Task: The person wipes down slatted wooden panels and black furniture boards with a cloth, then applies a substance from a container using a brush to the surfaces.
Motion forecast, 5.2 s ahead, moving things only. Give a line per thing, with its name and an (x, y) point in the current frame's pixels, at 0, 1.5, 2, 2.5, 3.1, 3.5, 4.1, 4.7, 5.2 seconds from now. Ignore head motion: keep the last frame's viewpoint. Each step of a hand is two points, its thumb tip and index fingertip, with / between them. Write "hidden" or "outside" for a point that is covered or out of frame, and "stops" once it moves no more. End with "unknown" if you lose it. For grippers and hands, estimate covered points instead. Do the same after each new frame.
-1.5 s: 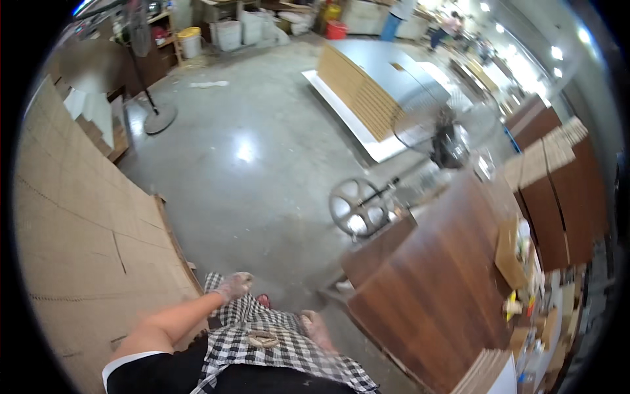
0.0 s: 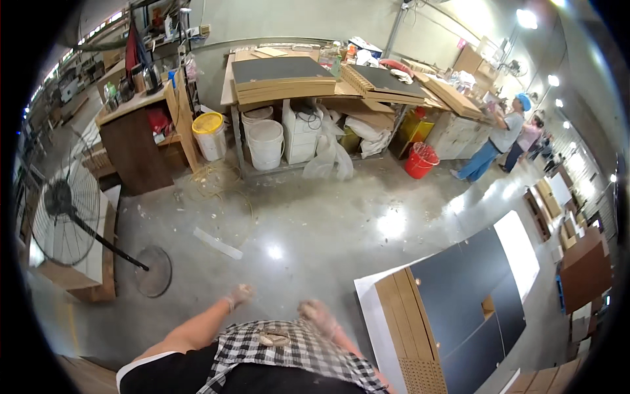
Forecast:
off-white wiping cloth: (402, 75) (402, 75) (402, 75) (400, 79) (373, 82) (388, 80) (407, 87) (419, 95) (395, 90)
left hand: (249, 289)/(251, 288) (419, 53)/(416, 41) (410, 27)/(407, 17) (423, 35)/(422, 24) (367, 76)/(362, 72) (370, 84)/(365, 78) (364, 84)/(362, 79) (362, 84)/(360, 81) (357, 81)/(354, 81)
right hand: (301, 306)/(297, 303) (414, 97)/(411, 99) (418, 91)/(415, 91) (401, 83)/(399, 76) (372, 81)/(368, 77) (389, 83)/(387, 79) (407, 92)/(405, 87) (424, 97)/(424, 94) (398, 94)/(394, 89)

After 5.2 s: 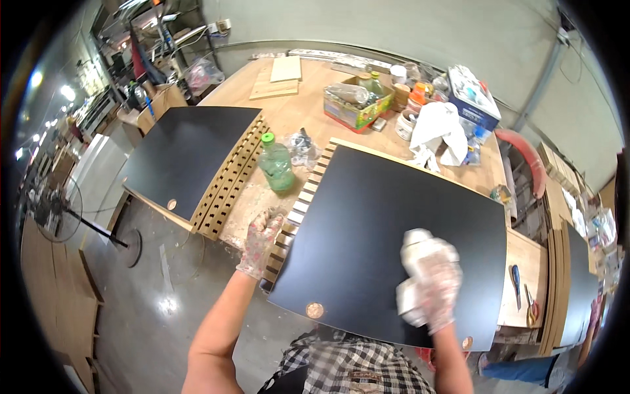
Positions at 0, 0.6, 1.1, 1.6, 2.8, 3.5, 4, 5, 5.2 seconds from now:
off-white wiping cloth: (417, 276) (481, 266) (501, 241) (576, 211) (490, 300) (541, 291) (436, 262) (422, 243) (422, 244)
slatted wooden panel with black back: (394, 241) (405, 252) (416, 235) (461, 122) (385, 253) (384, 245) (372, 242) stops
left hand: (280, 219)/(283, 211) (295, 198)/(294, 186) (297, 190)/(293, 186) (265, 95)/(282, 90) (236, 232)/(233, 225) (281, 246)/(269, 228) (239, 230)/(242, 219) (423, 247)/(429, 230) (422, 246)/(428, 229)
right hand: (427, 286)/(428, 263) (490, 255)/(496, 252) (519, 232)/(516, 232) (591, 193)/(591, 185) (501, 308)/(502, 297) (577, 265)/(581, 249) (442, 272)/(443, 252) (507, 197)/(511, 193) (499, 192)/(505, 190)

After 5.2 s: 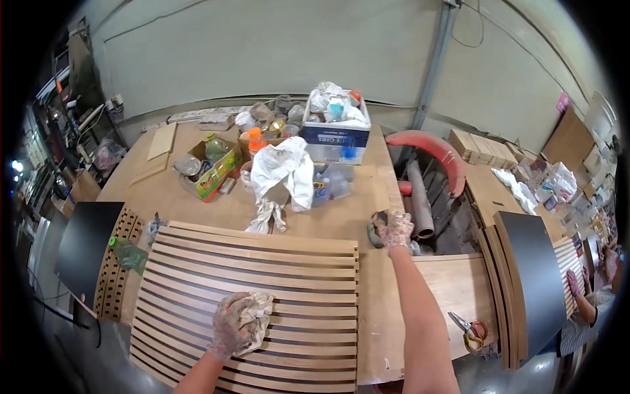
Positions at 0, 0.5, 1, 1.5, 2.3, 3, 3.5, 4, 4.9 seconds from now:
off-white wiping cloth: (253, 318) (257, 320) (270, 336) (267, 320) (264, 318) (262, 316) (261, 319) (275, 321) (261, 325)
small yellow and black sanding block: (381, 223) (327, 238) (171, 222) (266, 232) (179, 209) (232, 213) (201, 214) (301, 219) (377, 226)
left hand: (253, 321)/(252, 304) (261, 323)/(261, 305) (270, 331)/(273, 318) (270, 333)/(271, 313) (268, 337)/(270, 314) (263, 335)/(264, 313) (265, 331)/(265, 311) (274, 336)/(280, 309) (262, 332)/(265, 313)
right hand: (383, 219)/(391, 213) (323, 240)/(326, 227) (170, 226)/(172, 218) (267, 238)/(269, 225) (178, 211)/(181, 205) (220, 216)/(228, 211) (195, 216)/(200, 210) (289, 219)/(297, 214) (369, 227)/(375, 219)

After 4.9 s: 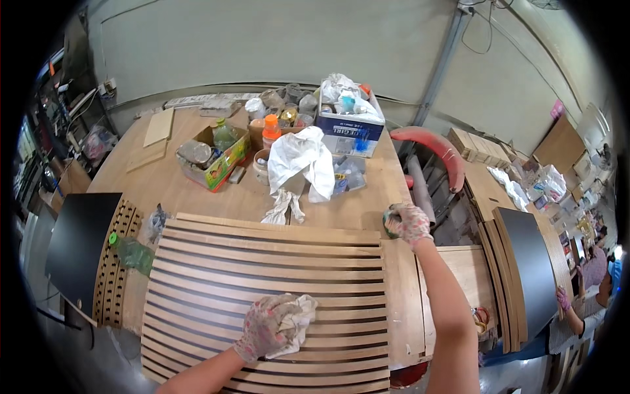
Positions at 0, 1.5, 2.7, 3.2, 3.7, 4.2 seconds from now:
off-white wiping cloth: (293, 321) (156, 381) (160, 377) (129, 364) (123, 367) (123, 370)
slatted wooden panel with black back: (266, 305) (266, 305) (276, 297) (269, 297) (261, 299) (261, 302)
small yellow and black sanding block: (396, 219) outside outside (171, 380) (192, 376) outside
left hand: (294, 328)/(297, 308) (151, 368)/(148, 365) (155, 360)/(158, 351) (127, 349)/(130, 339) (117, 347)/(125, 339) (119, 351)/(128, 346)
right hand: (388, 219)/(393, 212) outside outside (178, 387)/(169, 377) (181, 378)/(184, 377) outside

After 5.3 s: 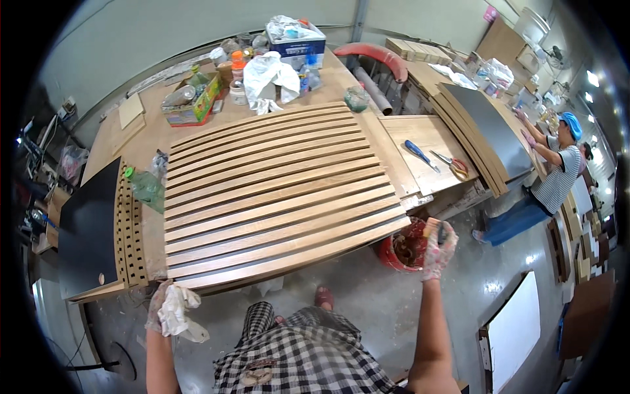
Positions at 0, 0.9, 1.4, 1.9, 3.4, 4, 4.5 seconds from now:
off-white wiping cloth: (180, 311) (364, 223) (273, 253) (223, 180) (274, 123) (289, 121) (335, 100)
small yellow and black sanding block: (434, 230) (439, 207) (383, 163) (379, 148) (373, 158) (370, 150) (364, 151)
left hand: (165, 279)/(174, 283) (393, 245)/(399, 227) (288, 255)/(280, 251) (201, 181)/(192, 169) (314, 108)/(310, 112) (296, 115)/(296, 107) (328, 99)/(327, 90)
right hand: (435, 230)/(445, 223) (446, 208)/(451, 198) (391, 164)/(389, 148) (388, 141)/(384, 143) (373, 163)/(381, 154) (373, 148)/(383, 141) (369, 147)/(372, 141)

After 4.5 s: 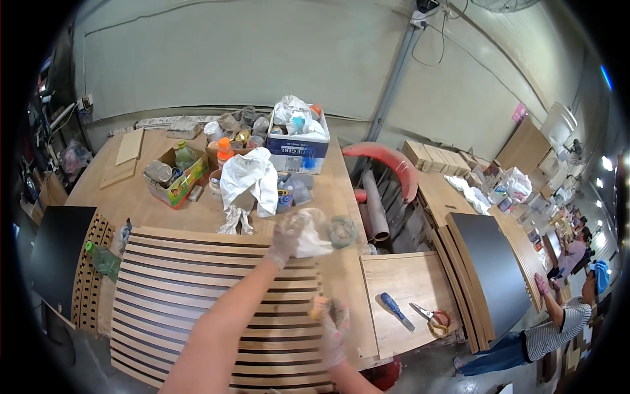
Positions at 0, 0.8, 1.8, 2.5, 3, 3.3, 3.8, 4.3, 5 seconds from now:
off-white wiping cloth: (309, 232) (245, 290) (260, 286) outside outside outside outside outside outside
slatted wooden panel with black back: (217, 310) (217, 310) (217, 310) (222, 320) (225, 318) (221, 324) (220, 330) (210, 335) (194, 362)
small yellow and black sanding block: (320, 308) (345, 228) (345, 228) (345, 228) (345, 228) (345, 228) (345, 228) (345, 228) hidden
blue-handled scraper: (396, 310) hidden (379, 312) (339, 249) (319, 224) (320, 240) (321, 256) (322, 263) (345, 226)
left hand: (300, 230)/(303, 218) (237, 285)/(232, 276) (261, 279)/(255, 269) outside outside outside outside outside outside
right hand: (324, 308)/(333, 298) (372, 266)/(379, 252) (367, 306)/(368, 288) (328, 255)/(326, 244) (311, 231)/(309, 223) (313, 246)/(310, 241) (313, 263)/(313, 256) (314, 269)/(313, 262) (338, 223)/(329, 216)

